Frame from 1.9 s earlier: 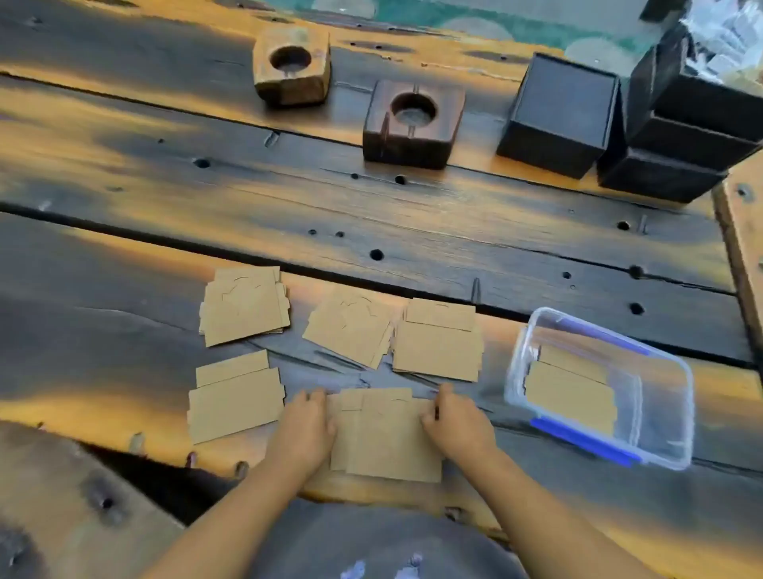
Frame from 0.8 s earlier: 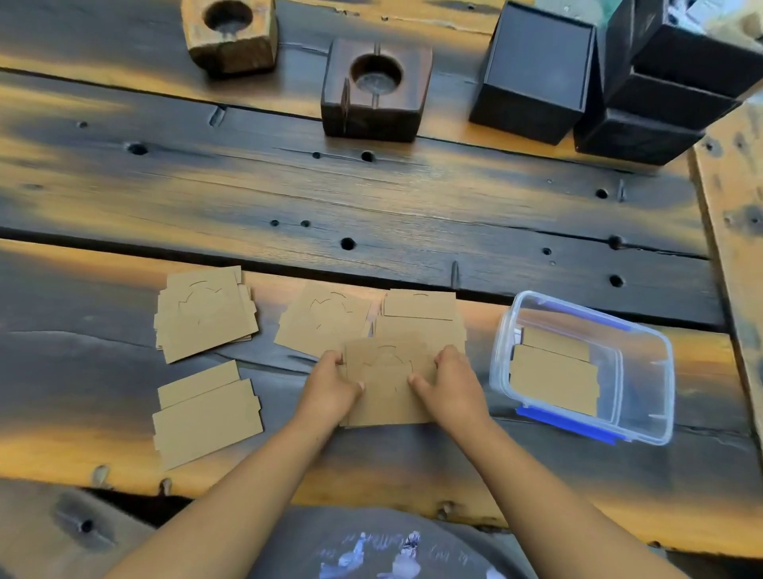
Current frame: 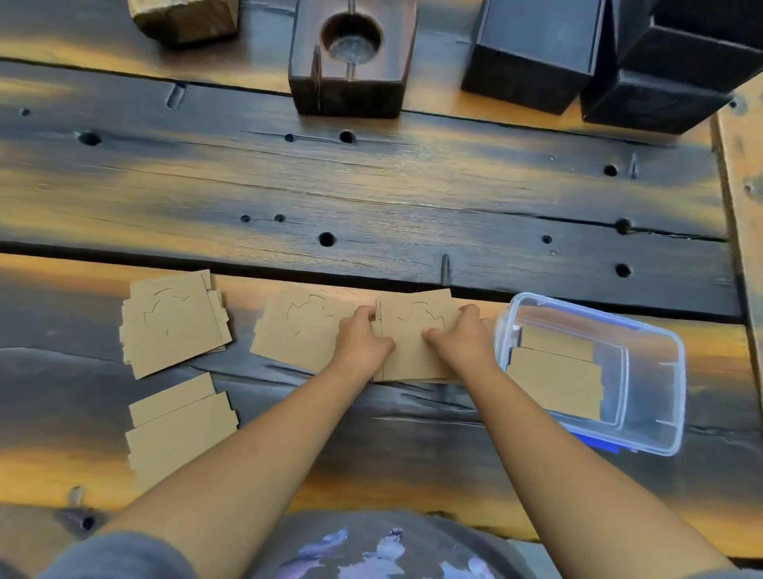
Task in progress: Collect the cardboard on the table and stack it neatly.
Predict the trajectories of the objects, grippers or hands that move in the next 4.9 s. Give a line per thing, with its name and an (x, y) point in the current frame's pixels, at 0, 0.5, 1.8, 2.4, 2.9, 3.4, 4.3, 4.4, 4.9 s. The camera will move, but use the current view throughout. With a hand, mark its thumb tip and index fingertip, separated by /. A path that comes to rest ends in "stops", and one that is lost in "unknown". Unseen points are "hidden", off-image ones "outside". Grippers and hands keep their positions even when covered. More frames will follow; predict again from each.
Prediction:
stack of brown cardboard pieces: (416, 335) (344, 344) (290, 401) (165, 443) (175, 440) (184, 434) (155, 346) (155, 340) (170, 322)
left hand: (390, 341)/(379, 314) (312, 337)/(306, 312) (251, 410)/(225, 414) (128, 464)/(98, 462) (135, 467)/(117, 451) (153, 458)/(143, 460) (117, 377)/(106, 363) (113, 361)/(98, 348) (143, 337)/(124, 330)
right hand: (425, 328)/(459, 315) (369, 339)/(389, 329) (308, 406)/(326, 388) (183, 436)/(220, 412) (196, 435)/(226, 408) (210, 426)/(228, 408) (189, 350)/(206, 336) (184, 336)/(203, 323) (197, 321)/(218, 303)

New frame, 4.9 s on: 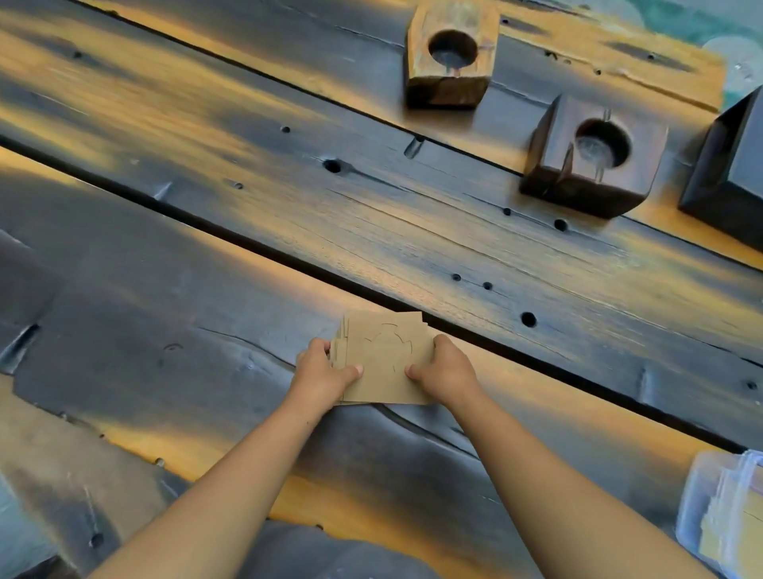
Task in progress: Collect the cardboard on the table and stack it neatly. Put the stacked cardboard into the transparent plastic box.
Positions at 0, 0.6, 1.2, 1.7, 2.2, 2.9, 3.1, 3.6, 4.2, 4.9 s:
stack of brown cardboard pieces: (384, 358) (391, 363) (446, 432) outside outside outside outside outside outside outside
left hand: (362, 367)/(338, 351) (371, 362)/(358, 362) (418, 424)/(402, 412) outside/(605, 554) outside outside/(717, 545) outside/(750, 540) outside outside/(733, 509) outside/(715, 509)
right hand: (409, 366)/(427, 352) (411, 365)/(429, 358) (469, 437)/(484, 421) outside outside outside outside outside outside outside

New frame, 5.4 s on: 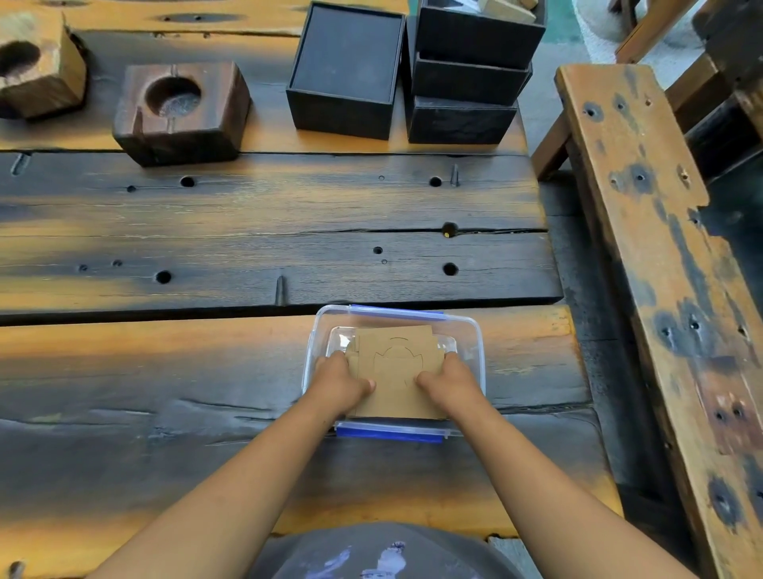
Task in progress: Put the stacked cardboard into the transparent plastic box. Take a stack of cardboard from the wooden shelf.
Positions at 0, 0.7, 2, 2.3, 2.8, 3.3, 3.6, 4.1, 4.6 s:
left hand: (374, 380)/(351, 364) (366, 408)/(371, 374) outside unknown
right hand: (420, 372)/(433, 366) (428, 420)/(445, 410) unknown

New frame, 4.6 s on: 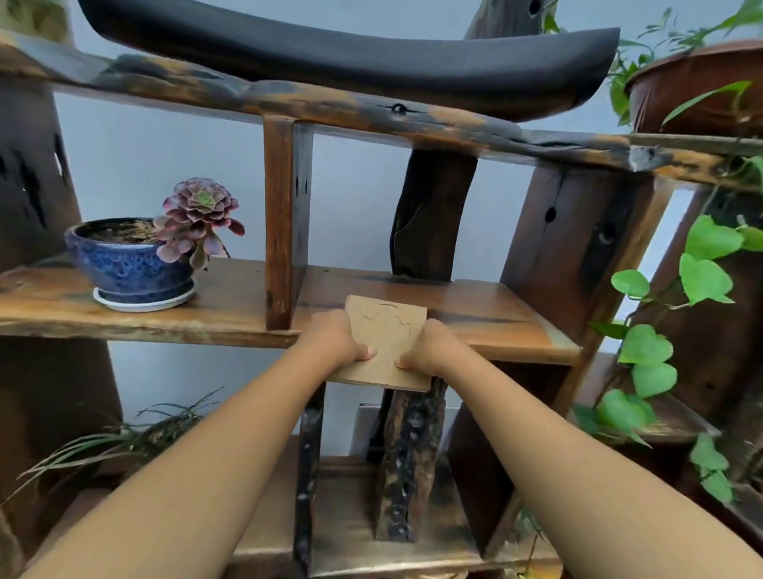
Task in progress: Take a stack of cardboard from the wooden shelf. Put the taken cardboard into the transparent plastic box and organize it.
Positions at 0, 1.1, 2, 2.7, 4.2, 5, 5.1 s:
neat stack of brown cardboard sheets: (385, 343) outside hidden hidden hidden hidden hidden
left hand: (376, 352)/(343, 334) outside unknown
right hand: (391, 366)/(417, 343) outside unknown

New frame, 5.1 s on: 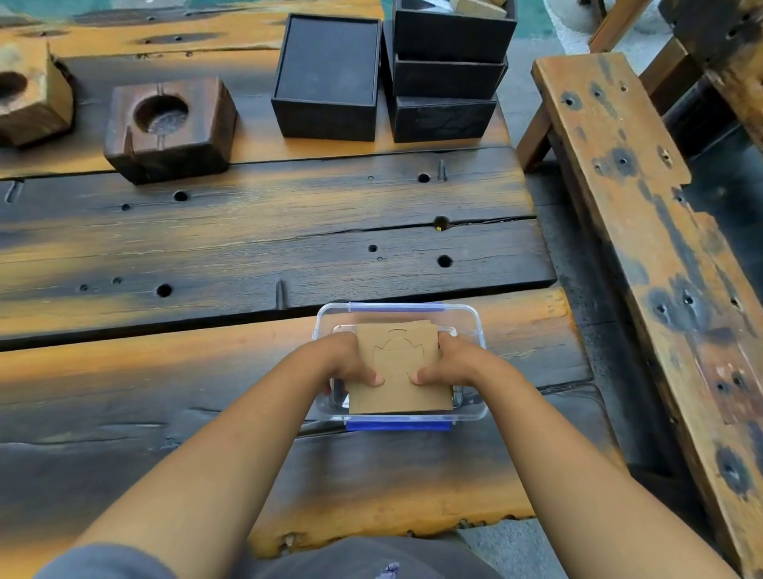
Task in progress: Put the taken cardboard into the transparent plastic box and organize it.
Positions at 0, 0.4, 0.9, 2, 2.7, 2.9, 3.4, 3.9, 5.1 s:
neat stack of brown cardboard sheets: (399, 367) (396, 366) (395, 367) (396, 372) (399, 378) (397, 376) (396, 384) stops
left hand: (383, 383)/(360, 361) (383, 386)/(361, 365) (384, 387)/(368, 354) (386, 388)/(362, 366) (384, 395)/(358, 376) (382, 394)/(357, 371) (387, 396)/(364, 378) (389, 393)/(360, 371) (376, 408)/(366, 389)
right hand: (409, 377)/(427, 345) (405, 378)/(418, 343) (406, 381)/(417, 350) (405, 384)/(426, 355) (410, 391)/(424, 355) (410, 390)/(421, 358) (407, 396)/(422, 373) (408, 388)/(425, 363) (403, 384)/(433, 372)

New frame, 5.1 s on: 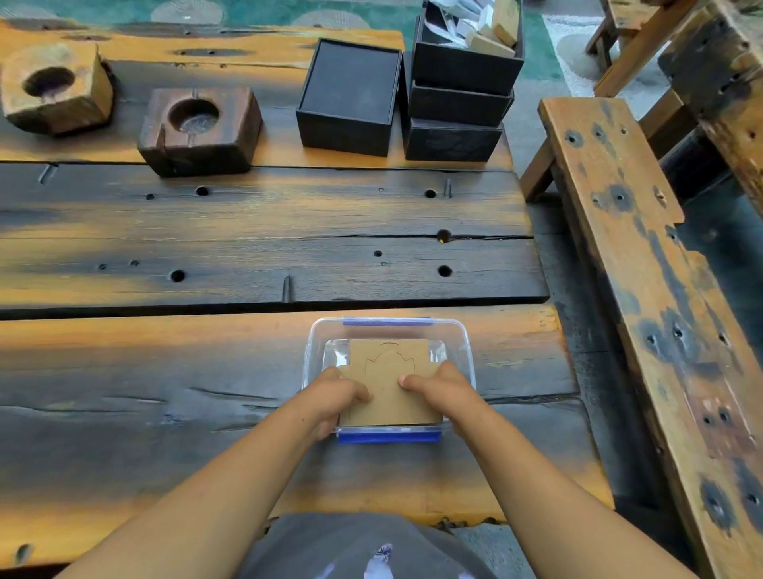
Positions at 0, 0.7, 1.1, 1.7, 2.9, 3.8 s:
neat stack of brown cardboard sheets: (389, 382) (390, 385) (391, 385) (390, 389) (389, 370) (389, 346)
left hand: (370, 398)/(362, 381) (367, 403)/(352, 381) (371, 404)/(355, 383) (372, 409)/(349, 395) (367, 391)/(342, 378) (368, 367)/(335, 344)
right hand: (397, 378)/(426, 372) (401, 381)/(421, 375) (401, 390)/(420, 377) (400, 398)/(423, 377) (398, 382)/(419, 359) (393, 358)/(430, 327)

